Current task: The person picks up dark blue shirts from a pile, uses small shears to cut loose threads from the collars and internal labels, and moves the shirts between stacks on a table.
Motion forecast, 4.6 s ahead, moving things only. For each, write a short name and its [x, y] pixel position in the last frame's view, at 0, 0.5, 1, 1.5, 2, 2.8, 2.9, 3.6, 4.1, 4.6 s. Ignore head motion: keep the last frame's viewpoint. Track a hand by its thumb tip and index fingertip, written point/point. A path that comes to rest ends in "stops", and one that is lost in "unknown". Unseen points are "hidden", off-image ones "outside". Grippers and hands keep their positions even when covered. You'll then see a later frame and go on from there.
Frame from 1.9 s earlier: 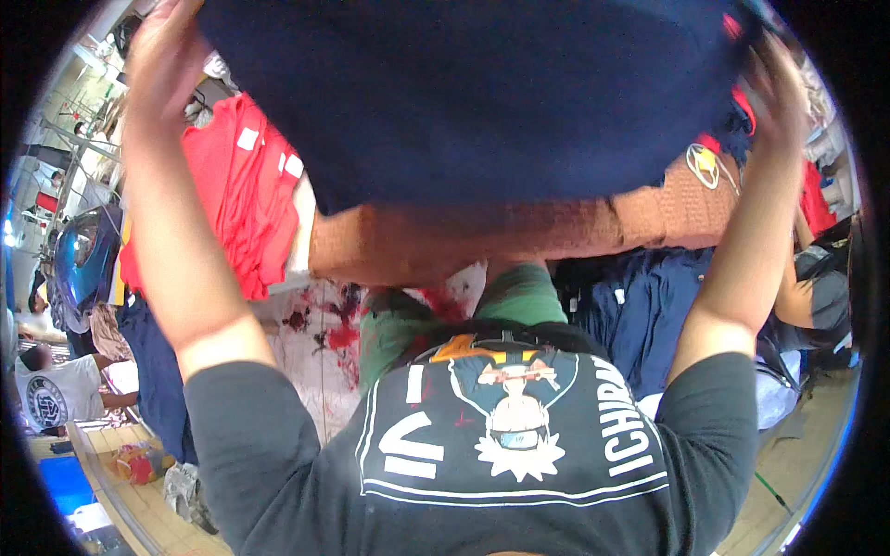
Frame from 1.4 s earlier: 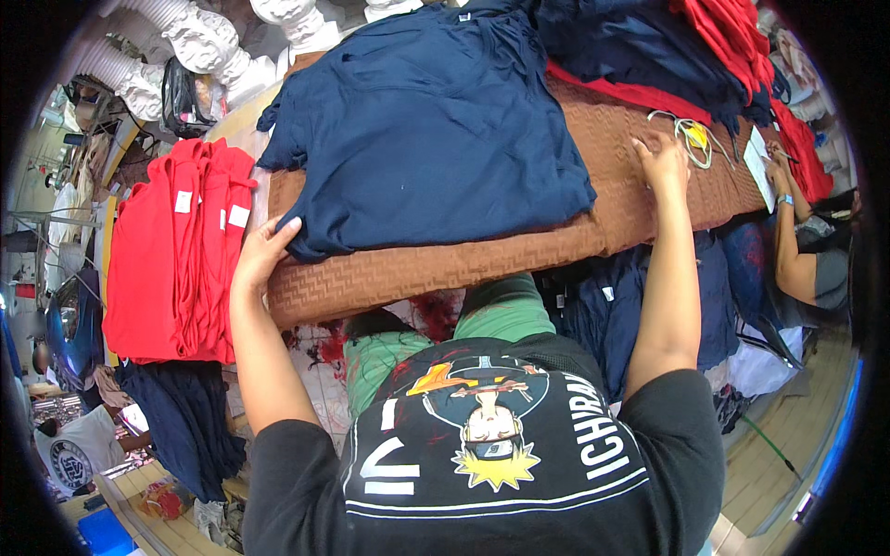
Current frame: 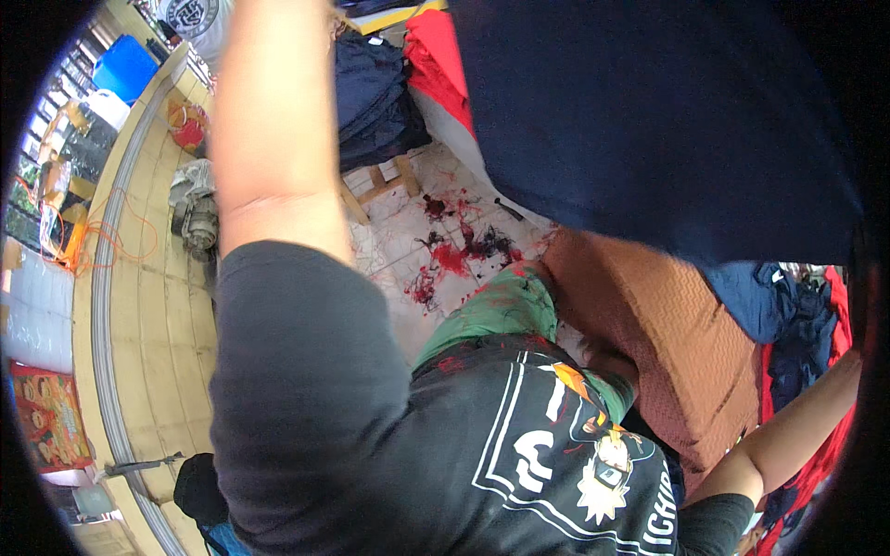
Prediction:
navy blue T-shirt: [654, 125] [407, 148] [335, 119] [493, 142] stops
navy blue T-shirt: [744, 299] [744, 299] [744, 299] [744, 299] [744, 299] [725, 247] [750, 268] [740, 268] [710, 253] [741, 273]
yellow-green thread snips with cloth strap: hidden hidden hidden [752, 447] [752, 447] [751, 441] [756, 461] [765, 352] [753, 385] [748, 357]
right hand: [853, 240]/[848, 228] outside [457, 39]/[459, 33] [662, 547]/[637, 502] outside [751, 447]/[749, 450] [759, 464]/[756, 463] [757, 335]/[753, 346] [741, 380]/[735, 376] [742, 338]/[741, 333]

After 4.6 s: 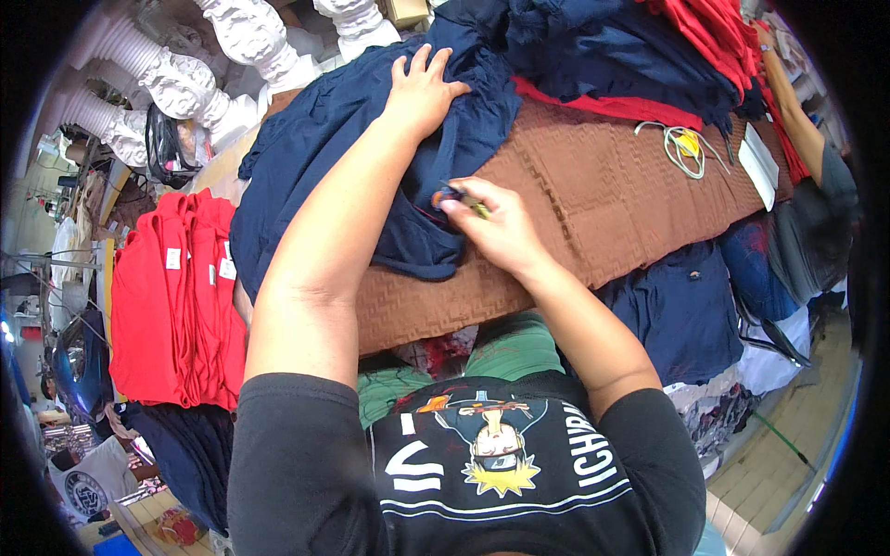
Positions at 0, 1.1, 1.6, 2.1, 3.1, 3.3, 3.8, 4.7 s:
navy blue T-shirt: [369, 160] [474, 157] [415, 300] [458, 257] [378, 231] [371, 239] [391, 246] [407, 203]
yellow-green thread snips with cloth strap: [473, 206] hidden hidden [662, 149] [598, 269] [521, 272] [542, 243] [523, 265]

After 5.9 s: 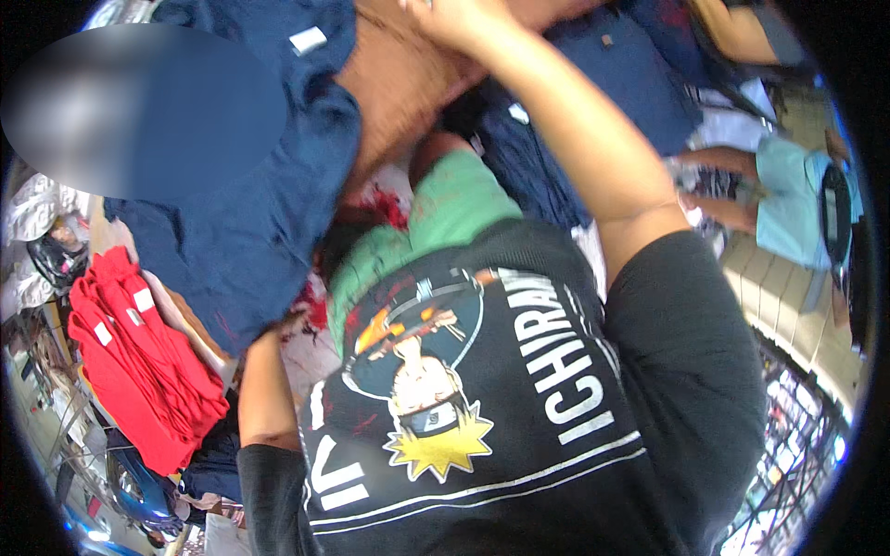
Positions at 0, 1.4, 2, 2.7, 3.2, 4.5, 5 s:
navy blue T-shirt: [243, 160] [249, 170] [240, 165] [275, 164] [272, 164] [225, 236] [232, 213]
yellow-green thread snips with cloth strap: [427, 6] outside outside outside outside [305, 140] [357, 163]
left hand: [301, 291]/[286, 283] [677, 552]/[689, 542] [364, 161]/[341, 131] [407, 183]/[417, 151] [387, 178]/[382, 166] [373, 265]/[372, 235] [214, 197]/[216, 178]
right hand: outside [563, 141]/[558, 103] outside outside outside [367, 17]/[290, 73] [379, 152]/[350, 140]

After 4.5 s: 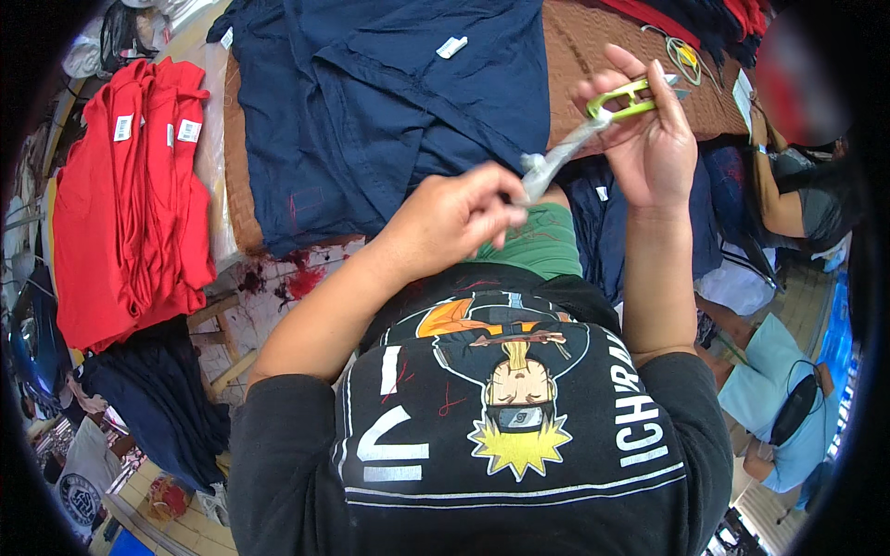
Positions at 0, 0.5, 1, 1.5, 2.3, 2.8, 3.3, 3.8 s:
navy blue T-shirt: [382, 111] [391, 102] [392, 109] [394, 115] [393, 122] [393, 124] [399, 122] [392, 125]
yellow-green thread snips with cloth strap: [629, 99] [558, 140] [536, 131] [515, 124] [509, 123] [501, 122] [557, 117] [506, 121]
left hand: [514, 225]/[524, 201] [360, 83]/[377, 69] [491, 133]/[482, 93] [481, 132]/[477, 115] [483, 107]/[481, 103] [486, 101]/[483, 101] [422, 122]/[411, 106] [470, 118]/[466, 103]
right hand: [655, 70]/[596, 53] [549, 147]/[537, 123] [533, 117]/[534, 101] [510, 120]/[503, 115] [514, 124]/[505, 117] [504, 127]/[502, 115] [539, 114]/[535, 102] [505, 125]/[500, 116]

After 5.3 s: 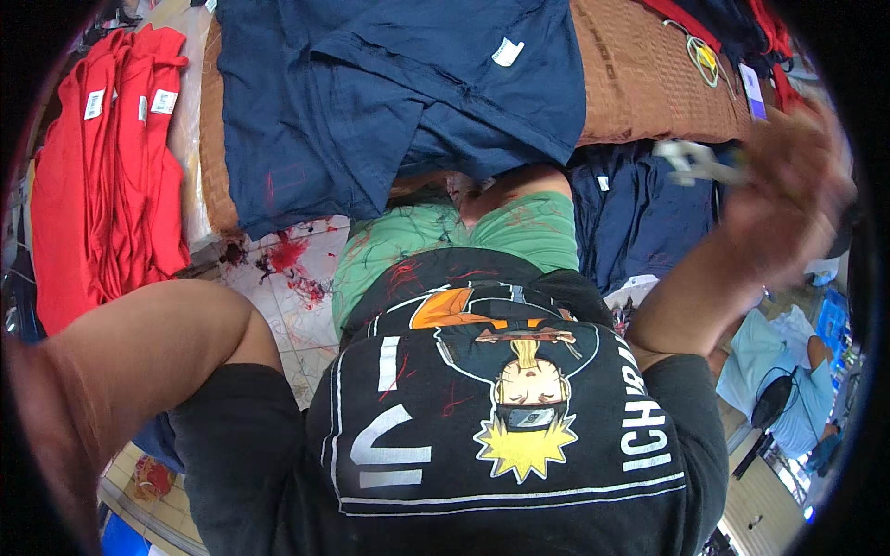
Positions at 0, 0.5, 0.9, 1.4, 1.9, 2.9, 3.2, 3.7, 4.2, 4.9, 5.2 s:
navy blue T-shirt: [396, 97] [396, 97] [396, 97] [389, 83] [386, 83] [385, 80] [386, 80] [403, 81] stops
yellow-green thread snips with cloth strap: [744, 160] [655, 120] [591, 102] [528, 93] [507, 98] [527, 117] [528, 114] [523, 114] [526, 135] [589, 109] [564, 93]

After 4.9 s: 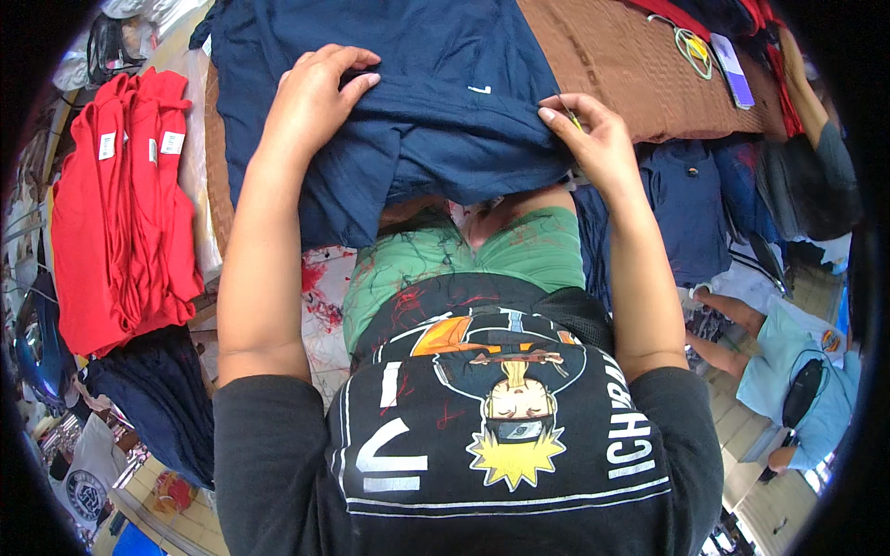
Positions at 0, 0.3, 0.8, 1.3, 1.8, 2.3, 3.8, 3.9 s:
yellow-green thread snips with cloth strap: [574, 121] [544, 108] [534, 114] [516, 122] [508, 121] [508, 119] [508, 112] [508, 111]
left hand: [369, 67]/[364, 56] [481, 110]/[502, 92] [474, 109]/[472, 121] [475, 122]/[469, 93] [476, 134]/[471, 96] [477, 134]/[468, 96] [472, 93]/[463, 91] [472, 93]/[463, 91]
right hand: [542, 114]/[546, 103] [523, 112]/[527, 86] [519, 123]/[521, 99] [506, 128]/[508, 102] [503, 129]/[506, 106] [503, 127]/[507, 104] [499, 120]/[495, 102] [498, 120]/[495, 102]

